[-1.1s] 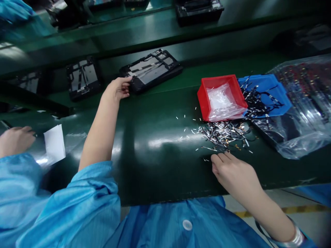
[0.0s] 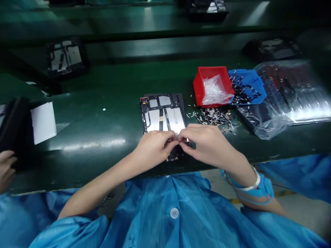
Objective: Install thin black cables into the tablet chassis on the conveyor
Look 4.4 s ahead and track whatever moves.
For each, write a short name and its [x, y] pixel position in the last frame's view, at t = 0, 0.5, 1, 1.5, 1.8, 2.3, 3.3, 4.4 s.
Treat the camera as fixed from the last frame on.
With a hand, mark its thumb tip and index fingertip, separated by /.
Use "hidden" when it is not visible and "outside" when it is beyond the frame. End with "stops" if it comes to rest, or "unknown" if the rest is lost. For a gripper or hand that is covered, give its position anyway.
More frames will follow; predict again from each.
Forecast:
thin black cable: [178, 141] [176, 119] [171, 116] [172, 124] [174, 121] [152, 126] [148, 121] [150, 118]
left hand: [176, 142]/[175, 144] [177, 128]/[184, 128] [173, 124]/[174, 115] [173, 132]/[176, 110] [173, 130]/[171, 110] [131, 140]/[133, 126] [141, 143]/[144, 132] [151, 145]/[152, 129]
right hand: [183, 138]/[181, 143] [180, 124]/[175, 123] [183, 120]/[179, 121] [175, 128]/[172, 129] [195, 117]/[186, 114] [149, 127]/[148, 122] [148, 117]/[151, 118] [154, 113]/[153, 113]

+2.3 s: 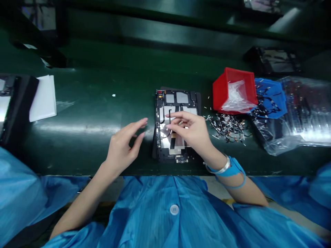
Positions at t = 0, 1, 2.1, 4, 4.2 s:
thin black cable: [170, 124] [164, 117] [165, 114] hidden hidden
left hand: [145, 135]/[151, 120] [152, 140]/[157, 128] [163, 143]/[164, 126] [137, 58]/[126, 32] [174, 88]/[178, 81]
right hand: [167, 124]/[166, 119] [164, 113]/[166, 115] [170, 110]/[168, 109] [267, 136]/[260, 136] [242, 144]/[237, 145]

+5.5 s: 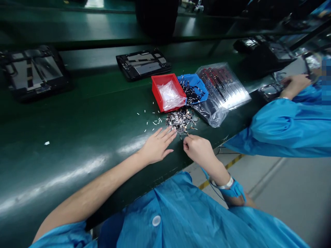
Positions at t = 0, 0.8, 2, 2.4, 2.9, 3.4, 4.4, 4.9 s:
thin black cable: hidden hidden [191, 137] [167, 128] [157, 118] [156, 119] stops
left hand: [173, 150]/[176, 134] [178, 151]/[181, 135] [173, 139]/[182, 133] [173, 133]/[169, 138] [162, 118]/[159, 126] [161, 119]/[158, 122] [157, 117]/[156, 124] [153, 119]/[160, 122]
right hand: [187, 143]/[185, 146] [199, 147]/[198, 150] [197, 138]/[195, 142] [174, 125]/[173, 129] [165, 118]/[157, 119] [160, 122]/[150, 121] [165, 114]/[154, 114] [157, 114]/[153, 118]

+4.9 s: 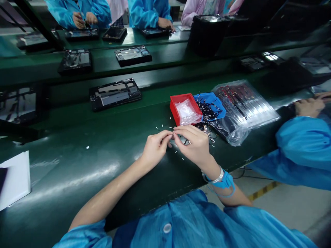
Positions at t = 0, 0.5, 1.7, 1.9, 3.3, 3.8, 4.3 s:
black tablet chassis with silver panels: [115, 94] [115, 94] [97, 94] [100, 94] [151, 156] stops
thin black cable: [173, 134] [174, 131] [185, 125] [189, 124] [135, 158] [134, 155] [136, 154]
left hand: [172, 136]/[178, 139] [173, 134]/[175, 132] [90, 93]/[84, 88] [86, 94]/[86, 92] [133, 184]/[134, 167] [138, 179]/[135, 164] [140, 179]/[138, 163]
right hand: [177, 132]/[172, 135] [191, 122]/[183, 119] [188, 123]/[184, 123] [191, 122]/[189, 122] [136, 159]/[134, 156] [135, 154]/[137, 155] [139, 153]/[139, 155]

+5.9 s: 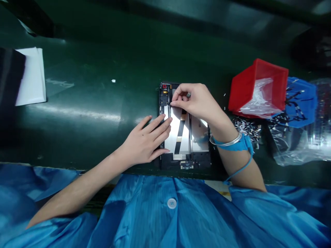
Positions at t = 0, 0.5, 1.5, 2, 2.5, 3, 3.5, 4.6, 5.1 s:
black tablet chassis with silver panels: [185, 127] [185, 127] [189, 128] [167, 67] hidden hidden hidden hidden hidden
left hand: [171, 150]/[171, 128] [171, 148]/[170, 129] [161, 155]/[158, 130] unknown
right hand: [172, 102]/[172, 104] [173, 101]/[172, 103] [202, 146]/[198, 133] [258, 167]/[252, 166] [261, 149]/[256, 149] [262, 160]/[258, 156] [254, 161]/[250, 161] [246, 158]/[244, 159] [247, 161]/[242, 153]

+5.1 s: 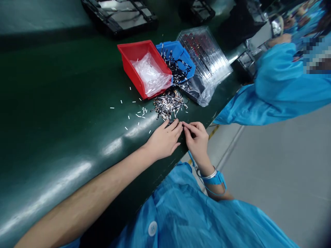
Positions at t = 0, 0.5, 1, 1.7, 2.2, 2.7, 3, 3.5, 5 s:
thin black cable: hidden hidden hidden hidden [197, 126] [133, 115] [125, 113] [115, 108] [124, 114]
left hand: [180, 143]/[182, 128] [180, 142]/[182, 127] [180, 142]/[182, 127] [174, 133]/[173, 120] [165, 112]/[172, 98] [134, 114]/[133, 127] [132, 119]/[137, 112] [116, 111]/[118, 118] [127, 116]/[129, 123]
right hand: [185, 127]/[180, 124] [189, 130]/[181, 125] [189, 128]/[182, 124] [185, 124]/[182, 125] [203, 126]/[200, 132] [147, 112]/[137, 111] [130, 113]/[124, 114] [139, 76]/[129, 77] [134, 104]/[125, 105]

